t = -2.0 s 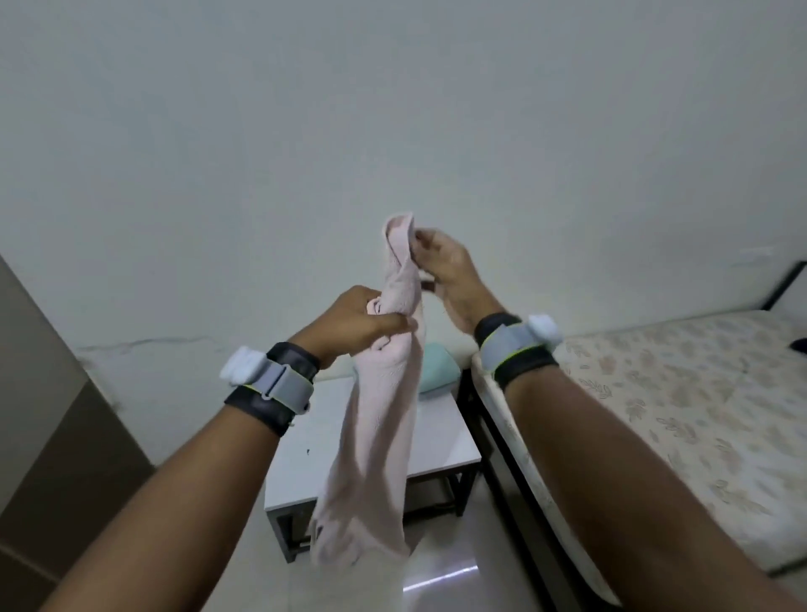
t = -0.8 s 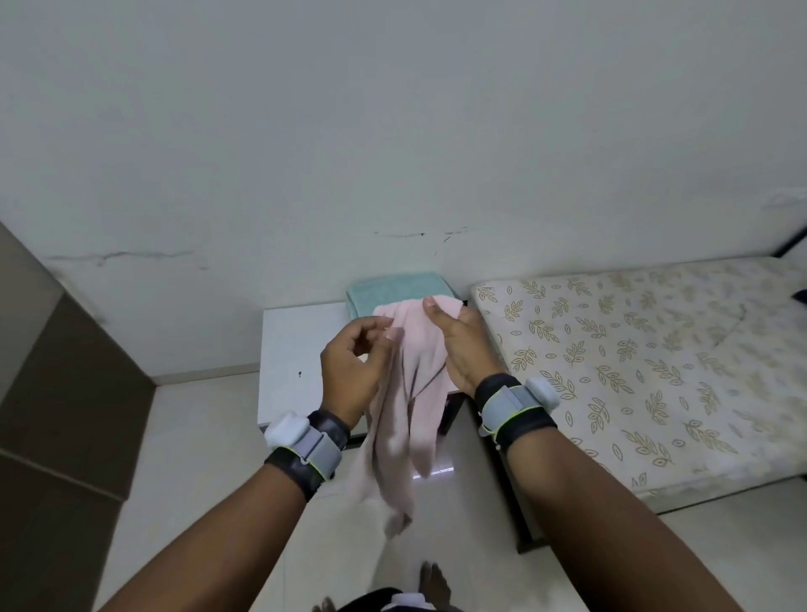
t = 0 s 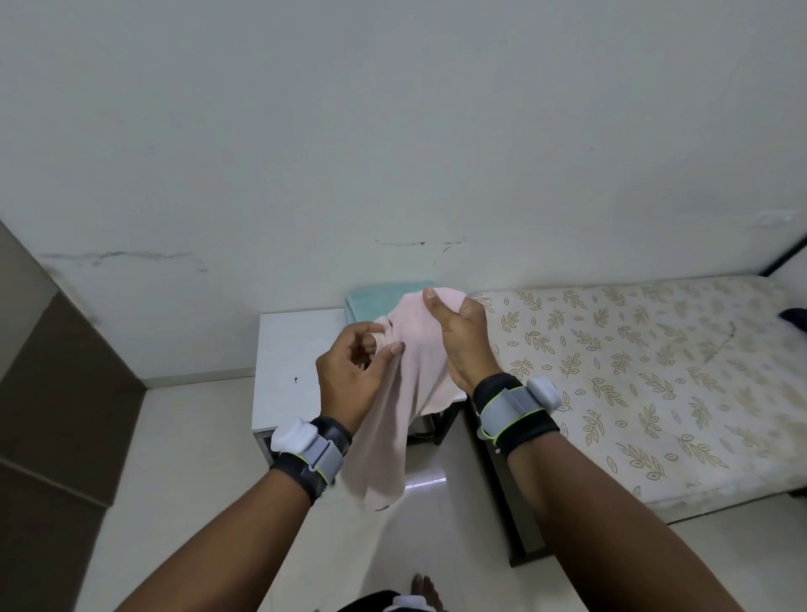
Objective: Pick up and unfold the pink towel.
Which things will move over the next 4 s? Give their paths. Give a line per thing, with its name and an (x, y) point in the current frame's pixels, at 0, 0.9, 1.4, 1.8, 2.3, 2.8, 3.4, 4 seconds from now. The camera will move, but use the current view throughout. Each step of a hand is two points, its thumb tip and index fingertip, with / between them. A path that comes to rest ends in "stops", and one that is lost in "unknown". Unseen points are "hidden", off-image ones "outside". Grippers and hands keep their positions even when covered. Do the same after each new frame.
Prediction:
pink towel: (406, 385) (415, 383) (415, 367) (417, 265) (370, 375) (388, 349) (376, 343) (382, 321)
left hand: (393, 346)/(379, 332) (376, 340)/(372, 341) (313, 271)/(308, 235) (331, 172)/(312, 135) (306, 283)/(303, 242) (322, 241)/(337, 252) (299, 249)/(308, 252) (288, 217)/(292, 220)
right hand: (426, 292)/(420, 308) (447, 294)/(440, 311) (508, 287)/(510, 303) (587, 97)/(546, 110) (445, 306)/(434, 303) (467, 264)/(477, 256) (461, 291)/(452, 272) (480, 237)/(483, 244)

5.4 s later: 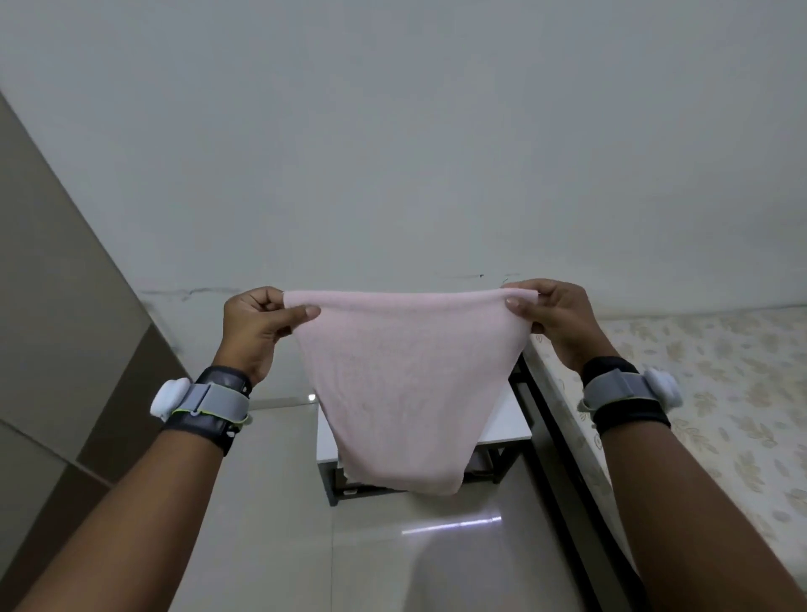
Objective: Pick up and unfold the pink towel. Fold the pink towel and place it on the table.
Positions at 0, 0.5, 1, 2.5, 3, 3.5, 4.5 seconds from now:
pink towel: (407, 382) (374, 355) (362, 312) (366, 398) (370, 416) (372, 413) (369, 395)
left hand: (319, 318)/(288, 315) (306, 264)/(300, 259) (310, 267)/(307, 266) (339, 433)/(333, 429) (334, 423)/(322, 429) (339, 404)/(337, 414) (325, 403)/(320, 418)
right hand: (507, 305)/(508, 298) (443, 261)/(445, 262) (400, 257)/(402, 260) (410, 424)/(410, 417) (401, 404)/(405, 410) (408, 397)/(411, 406) (406, 387)/(414, 403)

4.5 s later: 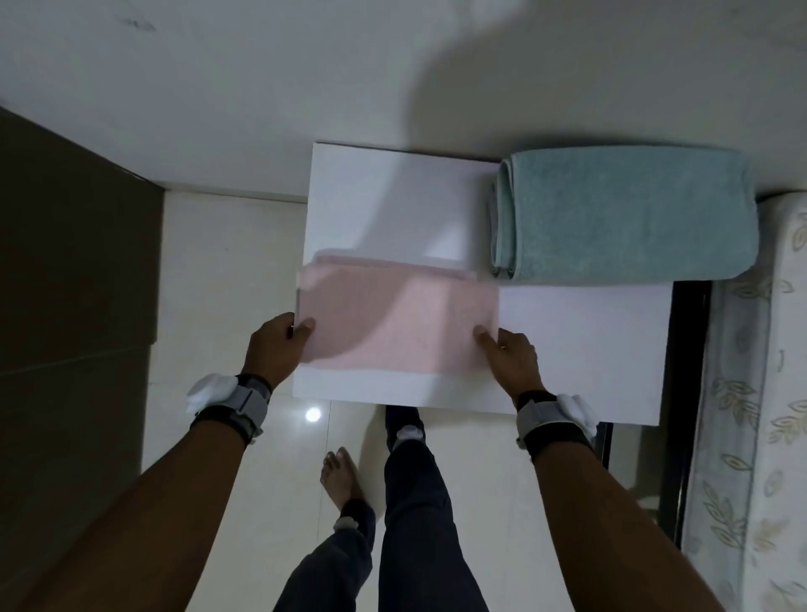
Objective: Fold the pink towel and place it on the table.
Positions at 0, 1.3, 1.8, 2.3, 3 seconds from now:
pink towel: (397, 318) (392, 327) (668, 230) (647, 203) (664, 195)
left hand: (308, 317)/(299, 339) (314, 338)/(316, 327) (511, 263)/(521, 209) (573, 207)/(549, 199) (629, 184)/(588, 138)
right hand: (476, 322)/(482, 356) (454, 347)/(461, 332) (772, 316)/(788, 255) (768, 168)/(743, 189) (714, 184)/(745, 151)

